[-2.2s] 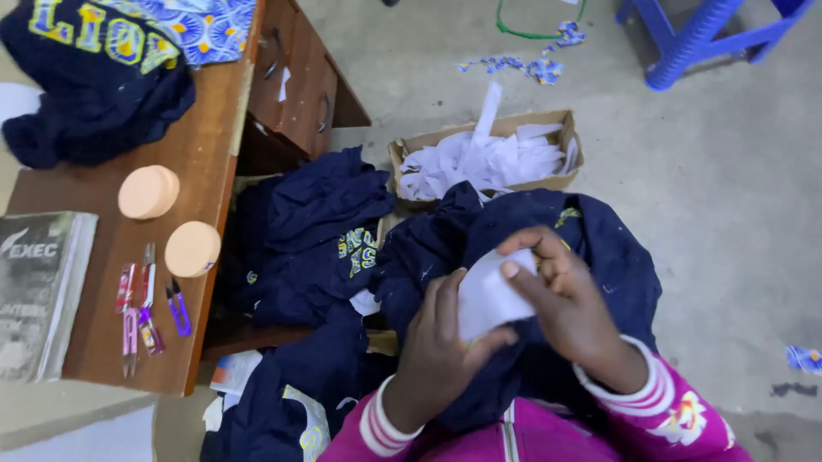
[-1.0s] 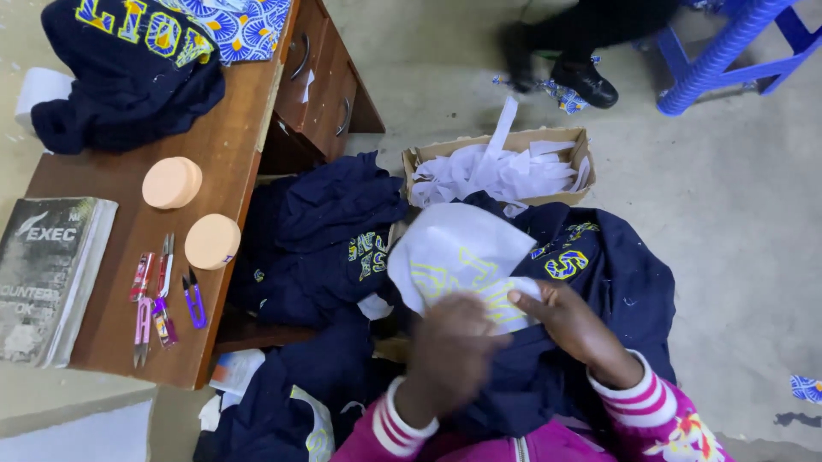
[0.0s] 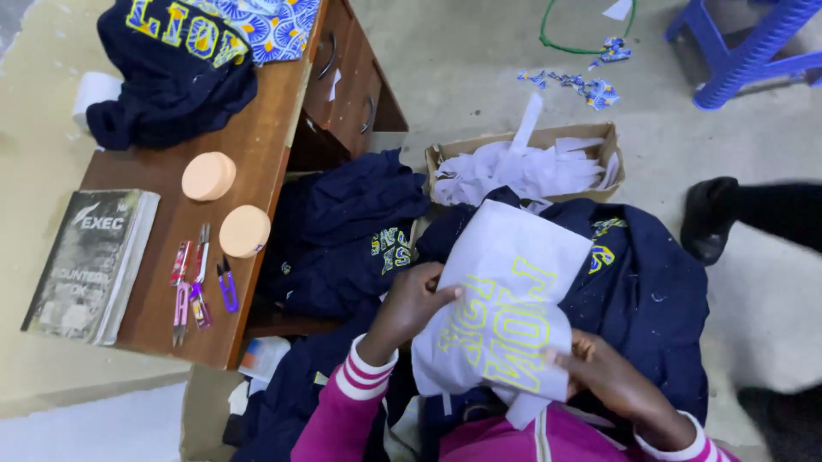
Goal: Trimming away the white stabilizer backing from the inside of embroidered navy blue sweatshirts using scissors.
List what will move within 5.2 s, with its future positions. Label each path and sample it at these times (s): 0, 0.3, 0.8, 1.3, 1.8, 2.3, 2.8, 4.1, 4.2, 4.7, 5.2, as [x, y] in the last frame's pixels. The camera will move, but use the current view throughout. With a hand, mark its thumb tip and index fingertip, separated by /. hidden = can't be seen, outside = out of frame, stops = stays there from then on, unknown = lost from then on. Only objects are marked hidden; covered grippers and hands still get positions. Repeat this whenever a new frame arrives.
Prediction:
navy sweatshirt with white-backed embroidery: [495, 289] [493, 294] [504, 298] [506, 290] [508, 292] [515, 285] [501, 270] [510, 256] [509, 258] [531, 252] [510, 253]
long white backing strip: hidden hidden hidden hidden hidden [347, 222] [574, 291] [578, 275] [562, 301] [512, 190] hidden
left hand: [460, 291]/[442, 295] [448, 292]/[453, 288] [447, 281]/[446, 291] [469, 268]/[464, 272] [471, 255]/[454, 262] [333, 236]/[332, 237] [560, 316]/[554, 305] [547, 269]/[564, 265] [572, 291]/[572, 265] [491, 169]/[494, 166] [455, 263]/[455, 286]
right hand: [543, 360]/[529, 352] [555, 328]/[551, 331] [572, 340]/[591, 364] [569, 332]/[562, 319] [563, 317]/[589, 363] [622, 306]/[620, 336] [570, 322]/[564, 316] [580, 274]/[587, 292] [570, 258]/[576, 272] [569, 251]/[569, 264] [567, 302]/[561, 292]

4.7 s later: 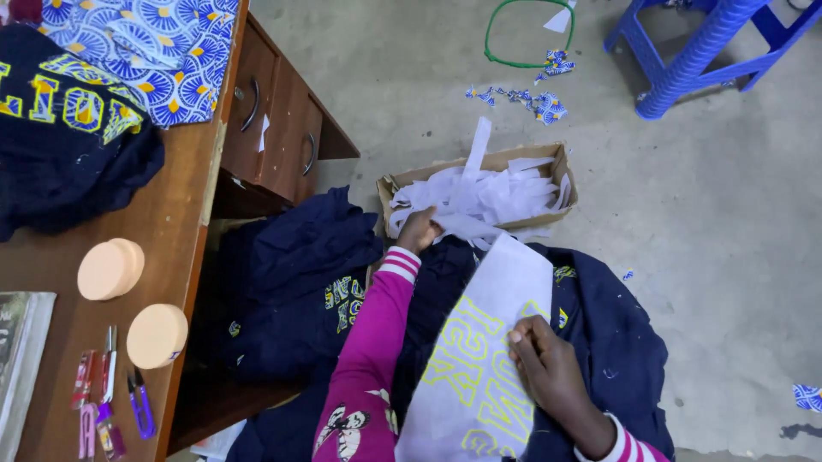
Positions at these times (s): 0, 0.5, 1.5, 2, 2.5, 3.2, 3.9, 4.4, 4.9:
navy sweatshirt with white-backed embroidery: [475, 334] [451, 344] [437, 377] [445, 393] [438, 379] [454, 375] [462, 391] [438, 400] [436, 388]
wide white backing offcut: hidden hidden hidden hidden hidden hidden [538, 404] [519, 438] [518, 440]
left hand: [438, 208]/[442, 202] [394, 354]/[398, 376] [368, 424]/[389, 402] outside outside outside outside outside outside
right hand: [515, 333]/[516, 345] [514, 403]/[508, 388] outside/[441, 439] outside [529, 461]/outside [553, 430]/[535, 438] [522, 460]/[502, 418] outside outside

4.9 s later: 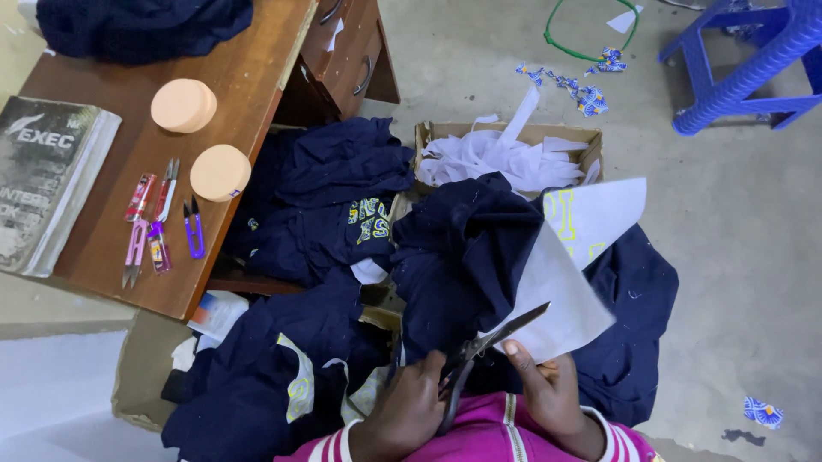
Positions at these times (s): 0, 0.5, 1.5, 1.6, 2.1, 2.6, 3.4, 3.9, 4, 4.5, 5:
navy sweatshirt with white-backed embroidery: [488, 257] [485, 254] [495, 255] [492, 254] [499, 256] [508, 238] [529, 248] [517, 282] [520, 284] [523, 267] [508, 265]
large black-handled scissors: [473, 352] [471, 344] [481, 342] [481, 339] [487, 324] [447, 254] [461, 179] [460, 278] [426, 236] [455, 187] [432, 265]
wide white backing offcut: [555, 308] [535, 317] [534, 334] [533, 334] [514, 342] [650, 233] [540, 351] [599, 306] [609, 298] [656, 263] hidden
left hand: [448, 392]/[444, 373] [455, 384]/[442, 376] [464, 370]/[454, 362] [465, 369]/[456, 361] [473, 366]/[464, 353] [481, 294]/[456, 280] [495, 216]/[484, 207] [475, 317]/[464, 303] [464, 282]/[452, 262] [502, 249]/[477, 235] [482, 302]/[469, 273]
right hand: [510, 344]/[529, 377] [497, 349]/[495, 322] [519, 349]/[510, 346] [523, 353]/[514, 350] [519, 358]/[504, 355] [667, 209]/[665, 196] [535, 317]/[523, 272] [607, 329]/[633, 314] [594, 352]/[640, 339] [642, 274]/[631, 255] [527, 279]/[514, 232]

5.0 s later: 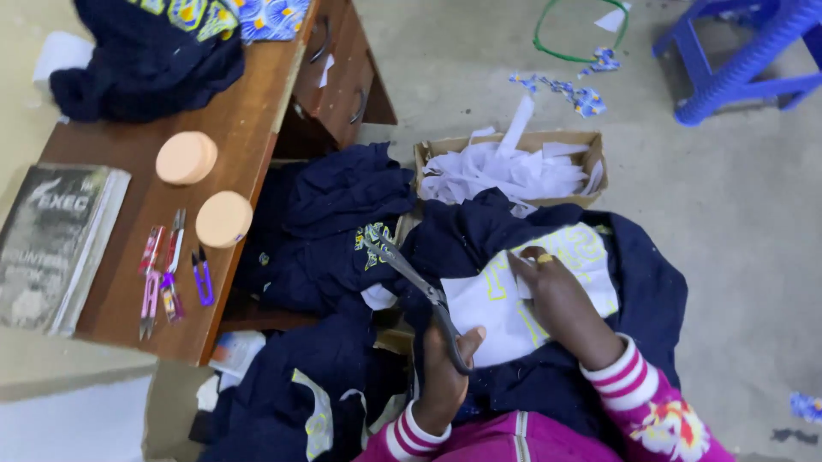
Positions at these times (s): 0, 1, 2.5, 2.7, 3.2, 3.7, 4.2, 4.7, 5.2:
navy sweatshirt with white-backed embroidery: [507, 289] [521, 282] [529, 297] [526, 301] [524, 301] [503, 299] [488, 301] [485, 307] [481, 302]
large black-handled scissors: [430, 295] [357, 258] [415, 199] [459, 214] [481, 375] [465, 395] [481, 365] [486, 362] [482, 354]
wide white backing offcut: hidden hidden [544, 318] [538, 313] [570, 314] [578, 310] [558, 324] [548, 336] [523, 340]
left hand: [483, 329]/[468, 300] [424, 280]/[414, 268] [458, 247]/[440, 238] [483, 259]/[467, 245] [480, 412]/[472, 404] [445, 445]/[440, 439] [464, 425]/[447, 407] [471, 413]/[457, 393] [469, 403]/[456, 390]
right hand: [529, 300]/[512, 254] [515, 349]/[499, 319] [545, 367]/[537, 363] [530, 354]/[527, 357] [550, 341]/[547, 326] [558, 319]/[542, 335] [530, 345]/[520, 364] [518, 364]/[515, 384] [496, 361]/[489, 335]

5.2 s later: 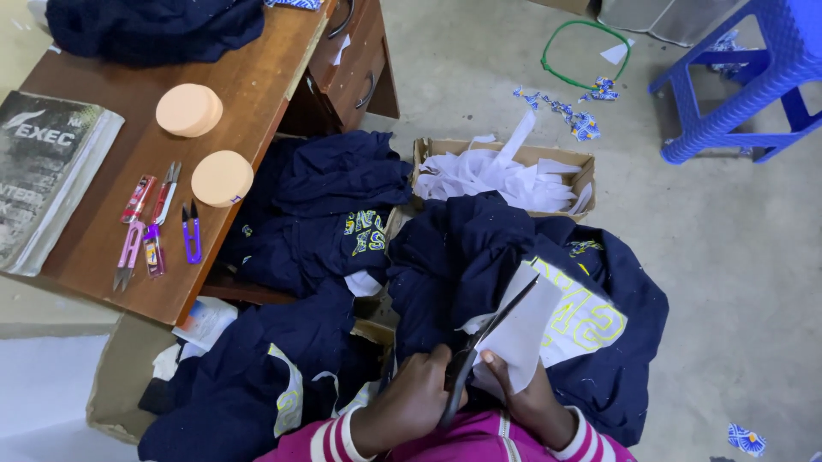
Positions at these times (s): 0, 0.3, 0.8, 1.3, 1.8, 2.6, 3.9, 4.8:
navy sweatshirt with white-backed embroidery: [501, 282] [500, 285] [503, 285] [251, 349] [257, 363] stops
navy sweatshirt with ISK LIONS lettering: [610, 366] [610, 366] [610, 366] [610, 366] [540, 321] [581, 304] [541, 317] hidden
large black-handled scissors: [475, 344] [471, 325] [503, 240] [432, 267] [367, 292] [465, 251] [519, 415] [446, 362]
wide white backing offcut: [516, 334] [491, 338] [528, 340] [637, 368] [607, 303] [619, 364] [692, 451] hidden
left hand: [458, 390]/[445, 377] [462, 370]/[456, 360] [491, 268]/[484, 249] [226, 380]/[203, 366] [385, 317]/[380, 292] [495, 274]/[476, 252] [471, 404]/[476, 383] [349, 296]/[354, 281]
right hand: [489, 352]/[483, 326] [475, 363]/[471, 359] [525, 355]/[524, 339] [666, 333]/[678, 339] [598, 268]/[587, 249] [507, 396]/[535, 400] [633, 385]/[629, 396] unknown

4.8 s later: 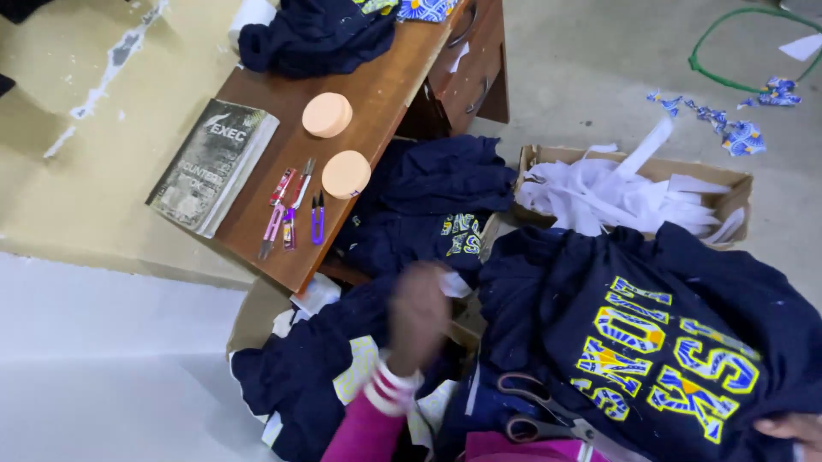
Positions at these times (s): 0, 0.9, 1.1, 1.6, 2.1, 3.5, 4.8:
navy sweatshirt with ISK LIONS lettering: hidden [683, 327] [686, 325] [673, 321] [680, 313] [718, 299] [683, 317]
purple thread snips: [317, 219] [648, 354] [646, 358] [650, 346] [653, 340] [650, 328] [623, 348]
left hand: [439, 295]/[446, 281] [642, 360]/[652, 332] [649, 362]/[646, 327] [651, 358]/[645, 325] [650, 355]/[645, 323] [646, 340]/[656, 314] [610, 355]/[626, 328]

